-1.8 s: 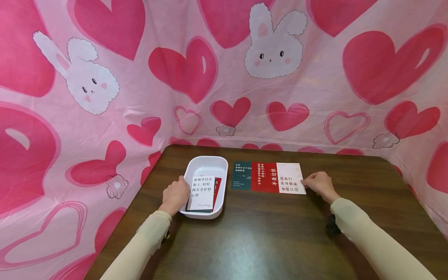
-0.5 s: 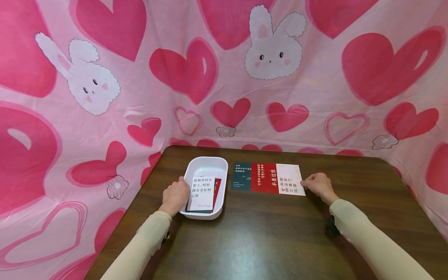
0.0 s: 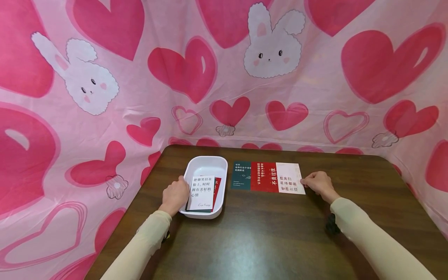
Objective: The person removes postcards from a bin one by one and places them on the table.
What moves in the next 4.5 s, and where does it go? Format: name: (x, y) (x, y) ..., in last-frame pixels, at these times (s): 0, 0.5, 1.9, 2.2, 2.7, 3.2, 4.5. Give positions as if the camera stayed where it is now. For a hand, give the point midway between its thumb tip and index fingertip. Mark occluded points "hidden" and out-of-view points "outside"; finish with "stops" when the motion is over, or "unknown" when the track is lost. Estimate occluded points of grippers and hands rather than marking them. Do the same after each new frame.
right hand: (305, 186) (306, 182) (291, 147) (275, 141) (253, 144) (229, 151) (201, 181)

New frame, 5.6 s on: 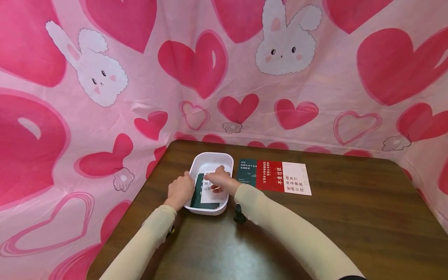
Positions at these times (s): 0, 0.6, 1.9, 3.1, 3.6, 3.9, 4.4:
white postcard with black text: (211, 188) (206, 189) (203, 185) (203, 183) (202, 182) (203, 180) (211, 174)
right hand: (211, 176) (207, 179) (209, 184) (210, 185) (206, 184) (209, 183) (219, 174)

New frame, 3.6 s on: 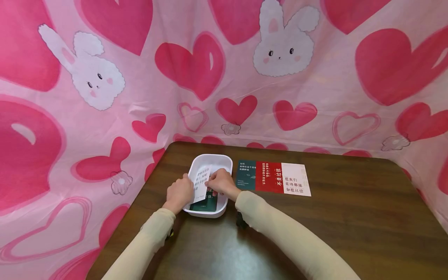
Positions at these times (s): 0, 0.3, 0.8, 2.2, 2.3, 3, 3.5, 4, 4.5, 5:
white postcard with black text: (201, 184) (202, 182) (210, 176) (246, 174) (248, 174) (264, 174) (278, 176) (290, 176) (300, 178) (306, 177)
right hand: (205, 186) (207, 185) (218, 176) (259, 174) (261, 174) (278, 175) (291, 178) (304, 179) (315, 180) (321, 179)

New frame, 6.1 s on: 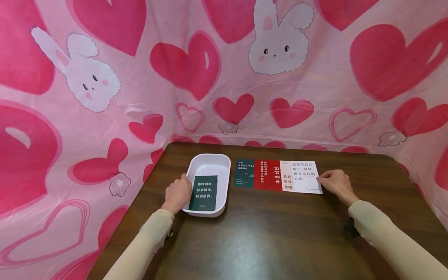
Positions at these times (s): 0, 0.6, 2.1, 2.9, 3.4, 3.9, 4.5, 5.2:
right hand: (323, 181) (323, 181) (325, 181) (315, 169) (300, 161) (273, 149) (233, 147) (206, 167)

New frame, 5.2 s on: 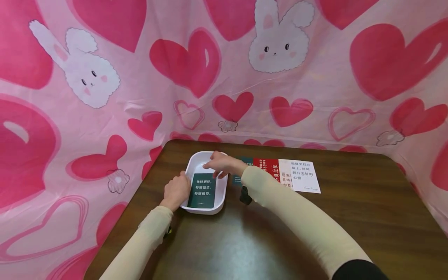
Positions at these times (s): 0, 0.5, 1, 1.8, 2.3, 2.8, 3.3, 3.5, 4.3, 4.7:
dark green postcard with three lines of large white text: (202, 191) (202, 190) (200, 191) (197, 186) (197, 185) (199, 180) (204, 174) (205, 173) (215, 171) (220, 175)
right hand: (206, 165) (204, 179) (205, 178) (201, 175) (201, 178) (205, 175) (211, 174) (213, 172) (225, 171) (231, 175)

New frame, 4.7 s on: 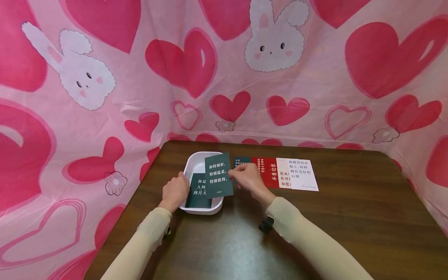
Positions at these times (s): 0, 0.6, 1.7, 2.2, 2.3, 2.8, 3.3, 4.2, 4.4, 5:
dark green postcard with three lines of large white text: (218, 175) (228, 180) (240, 189) (242, 195) (242, 196) (241, 201) (240, 204) stops
right hand: (230, 175) (239, 180) (252, 190) (253, 197) (253, 199) (254, 205) (254, 209) stops

